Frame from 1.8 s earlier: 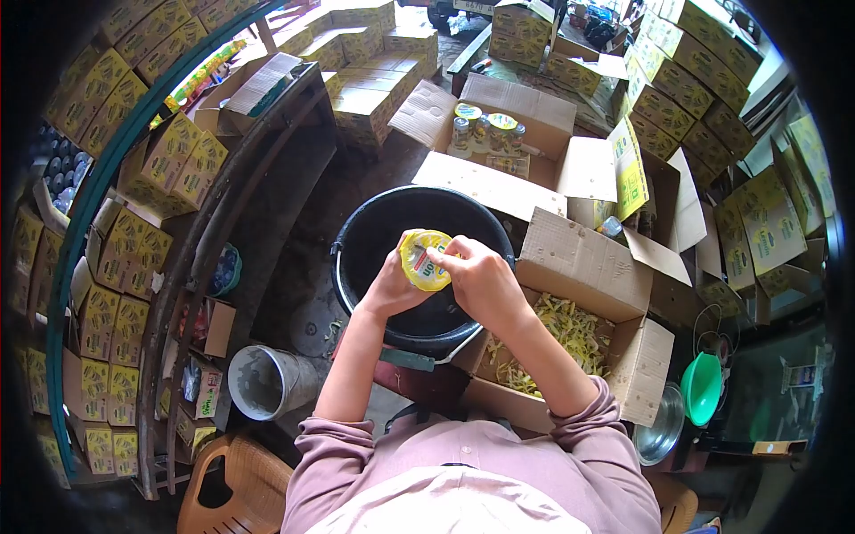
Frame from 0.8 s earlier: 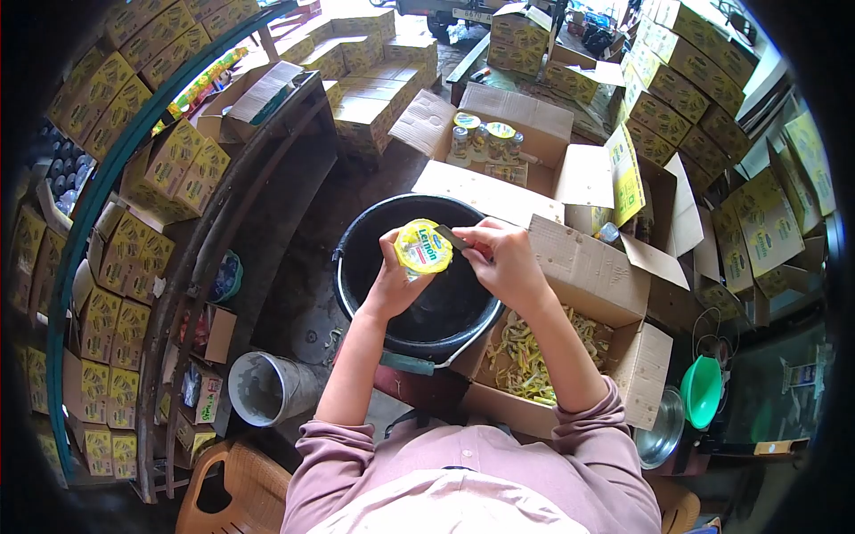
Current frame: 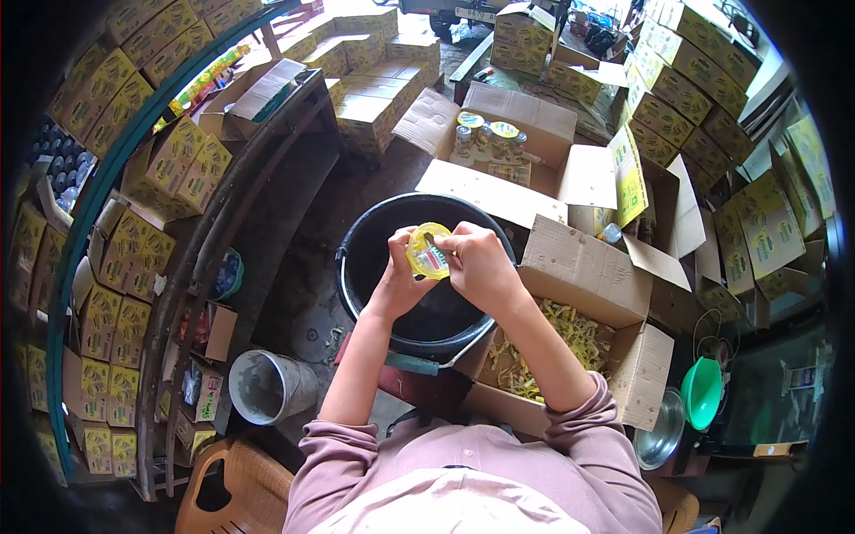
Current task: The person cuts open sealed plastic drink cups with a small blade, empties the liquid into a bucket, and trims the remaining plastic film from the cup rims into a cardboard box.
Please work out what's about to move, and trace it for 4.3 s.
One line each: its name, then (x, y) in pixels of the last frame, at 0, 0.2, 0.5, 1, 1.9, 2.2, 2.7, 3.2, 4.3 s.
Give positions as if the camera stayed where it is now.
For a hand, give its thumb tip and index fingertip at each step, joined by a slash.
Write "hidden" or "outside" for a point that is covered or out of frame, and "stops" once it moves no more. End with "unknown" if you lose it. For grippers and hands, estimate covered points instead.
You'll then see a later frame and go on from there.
clear plastic drink cup with yellow rim: (427, 254) (428, 252) (428, 253) (420, 251) (404, 267) (395, 258) (392, 251) (404, 237) (387, 308)
small metal blade: (432, 240) (435, 250) (437, 253) (498, 306) (614, 403) (613, 404) (619, 396) (623, 397) (626, 399)
yellow printed lid film: (430, 252) (431, 249) (431, 250) (437, 249) (429, 284) (416, 279) (418, 261) (421, 233) (397, 308)
left hand: (441, 271)/(414, 236) (439, 270)/(414, 236) (442, 272)/(415, 236) (432, 273)/(421, 234) (412, 279)/(437, 264) (393, 287)/(420, 259) (411, 278)/(411, 236) (387, 266)/(408, 194) (373, 331)/(371, 295)
right hand: (452, 258)/(439, 241) (459, 268)/(445, 252) (460, 271)/(443, 256) (512, 327)/(506, 305) (612, 413)/(619, 399) (612, 412)/(619, 395) (615, 410)/(630, 387) (619, 411)/(633, 390) (623, 412)/(635, 394)

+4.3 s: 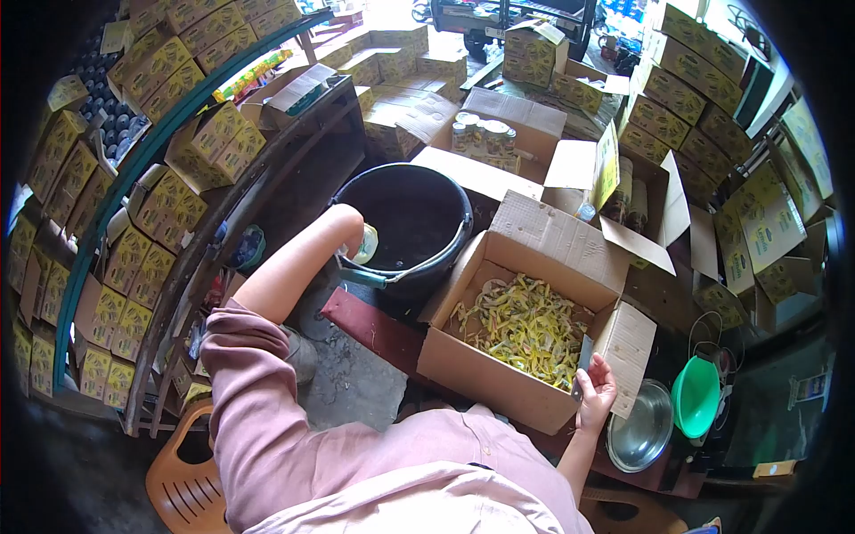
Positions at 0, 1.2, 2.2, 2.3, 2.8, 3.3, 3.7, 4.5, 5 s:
clear plastic drink cup with yellow rim: (358, 242) (362, 245) (554, 298) (556, 301) (569, 309) (572, 311) (567, 309) stops
small metal blade: (584, 359) (587, 364) (584, 305) (586, 305) (602, 310) (599, 311) (600, 309) (597, 312) (593, 314)
yellow printed lid film: (366, 243) (367, 245) (560, 296) (562, 299) (574, 306) stops
left hand: (342, 256)/(348, 232) (350, 260)/(337, 245) (550, 325)/(554, 272) (551, 325)/(554, 272) (565, 337)/(568, 283) (567, 340)/(571, 287) (561, 336)/(570, 288) (560, 337)/(570, 288) (554, 341)/(568, 295)
right hand: (580, 373)/(594, 355) (582, 378)/(597, 361) (598, 330)/(600, 315) (600, 329)/(603, 314) (614, 325)/(629, 305) (612, 323)/(626, 299) (618, 322)/(631, 297) (607, 325)/(624, 298) (606, 324)/(618, 294)

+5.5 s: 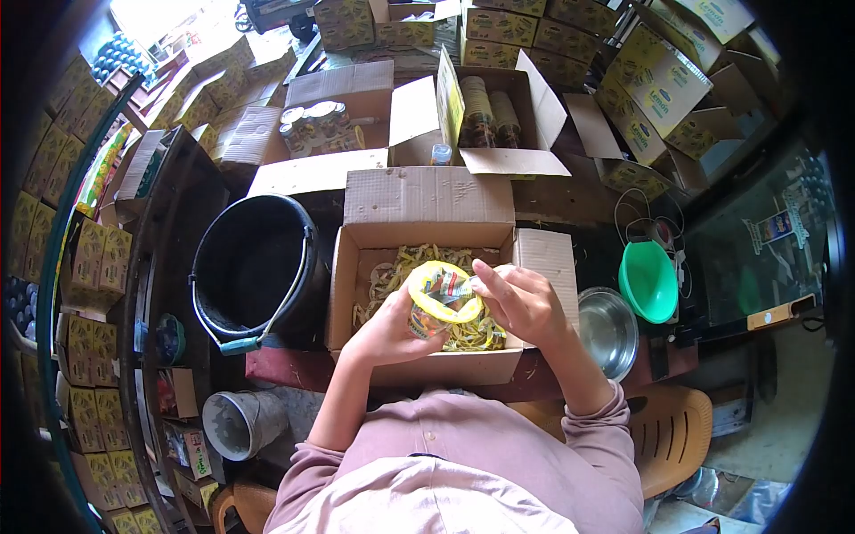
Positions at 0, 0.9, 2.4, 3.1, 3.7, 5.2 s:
clear plastic drink cup with yellow rim: (438, 302) (439, 331) (446, 307) (436, 333) (434, 317) (440, 337)
small metal blade: (461, 294) hidden (506, 261) (496, 267) (503, 252) (459, 305)
yellow printed lid film: (448, 286) (456, 308) (457, 302) (459, 309) (468, 292) (473, 312)
left hand: (442, 337)/(440, 281) (437, 363)/(458, 329) (452, 338)/(453, 288) (432, 368)/(455, 354) (429, 328)/(463, 273) (433, 376)/(469, 356)
right hand: (484, 293)/(477, 258) (482, 296)/(475, 262) (480, 300)/(479, 266) (473, 307)/(474, 281) (478, 286)/(479, 263) (470, 308)/(478, 280)

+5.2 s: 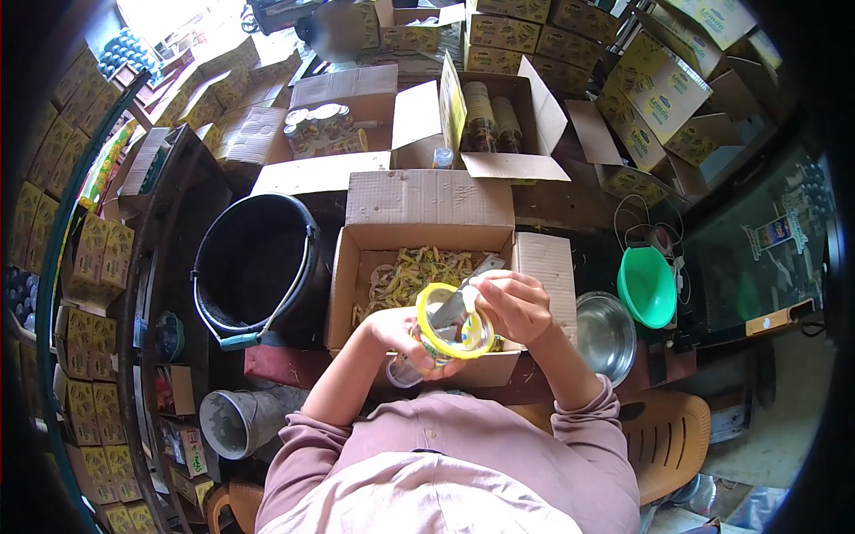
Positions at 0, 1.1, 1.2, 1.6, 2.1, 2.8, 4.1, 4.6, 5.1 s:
clear plastic drink cup with yellow rim: (438, 334) (403, 322) (400, 304) (373, 329) (368, 314) (362, 266) (391, 251) (389, 258) (391, 269)
small metal blade: (457, 302) (474, 243) (475, 249) (477, 271) (479, 297) (485, 278) (470, 277) (451, 259) (430, 268)
yellow printed lid film: (470, 310) (460, 269) (472, 244) hidden hidden hidden hidden hidden hidden
left hand: (431, 371)/(466, 353) (386, 367)/(437, 331) (400, 356)/(424, 301) (382, 349)/(380, 291) (383, 340)/(372, 277) (396, 298)/(368, 241) (415, 270)/(379, 231) (418, 281)/(370, 238) (426, 291)/(382, 242)
right hand: (468, 306)/(476, 277) (507, 252)/(485, 228) (509, 283)/(492, 245) (501, 312)/(481, 276) (489, 313)/(488, 272) (479, 301)/(508, 247) (466, 296)/(489, 262) (446, 278)/(458, 257) (427, 282)/(435, 268)

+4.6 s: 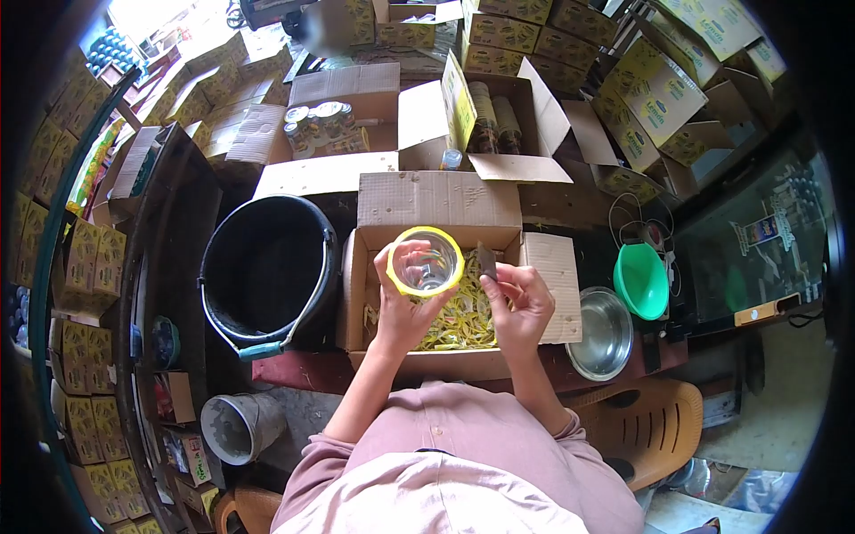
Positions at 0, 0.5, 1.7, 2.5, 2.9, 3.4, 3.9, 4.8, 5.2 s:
clear plastic drink cup with yellow rim: (425, 264) (427, 275) (438, 295) (447, 307) (440, 293) (443, 294) stops
small metal blade: (488, 266) (470, 275) (479, 281) (475, 270) (481, 272) (483, 278) (486, 269) (484, 272) (492, 270)
left hand: (452, 286)/(407, 246) (461, 296)/(418, 249) (455, 326)/(436, 267) (460, 342)/(449, 279) (444, 312)/(435, 257) (465, 323)/(442, 260) (458, 331)/(446, 267) (462, 322)/(439, 263) (460, 323)/(446, 265)
right hand: (482, 283)/(495, 264) (466, 288)/(476, 276) (480, 290)/(483, 271) (478, 291)/(484, 274) (477, 294)/(489, 276) (483, 297)/(489, 280) (483, 293)/(492, 274) stops

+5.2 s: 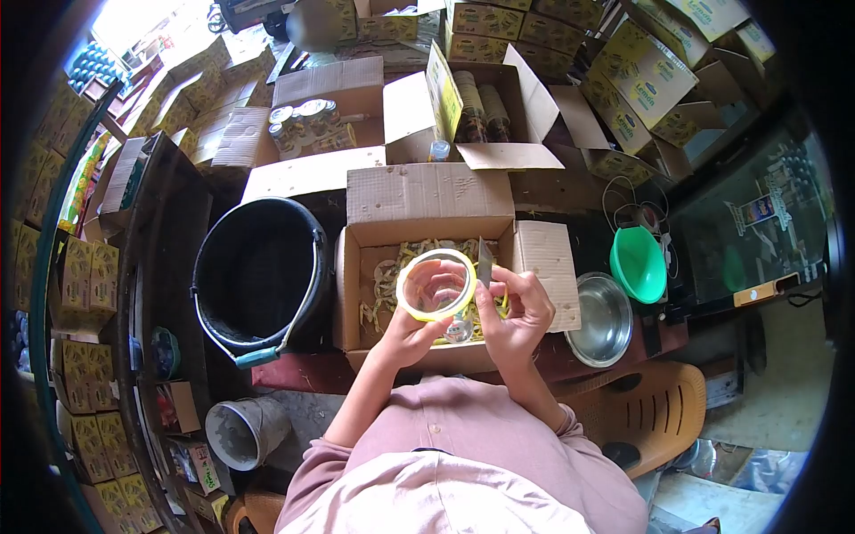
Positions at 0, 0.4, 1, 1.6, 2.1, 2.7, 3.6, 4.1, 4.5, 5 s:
small metal blade: (485, 263) (474, 283) (480, 264) (475, 269) (483, 262) (491, 264) (483, 282) (485, 269) stops
left hand: (455, 319)/(437, 260) (448, 314)/(437, 259) (439, 307)/(440, 258) (442, 304)/(436, 252) (454, 322)/(442, 264) (453, 326)/(446, 266) (453, 319)/(439, 257) (451, 327)/(441, 265) (448, 328)/(440, 268) (445, 332)/(445, 272)
right hand: (479, 287)/(488, 270) (474, 296)/(481, 280) (478, 292)/(487, 272) (476, 297)/(483, 275) (482, 289)/(489, 267) (486, 292)/(497, 272) (481, 301)/(490, 287) (485, 296)/(493, 277) stops

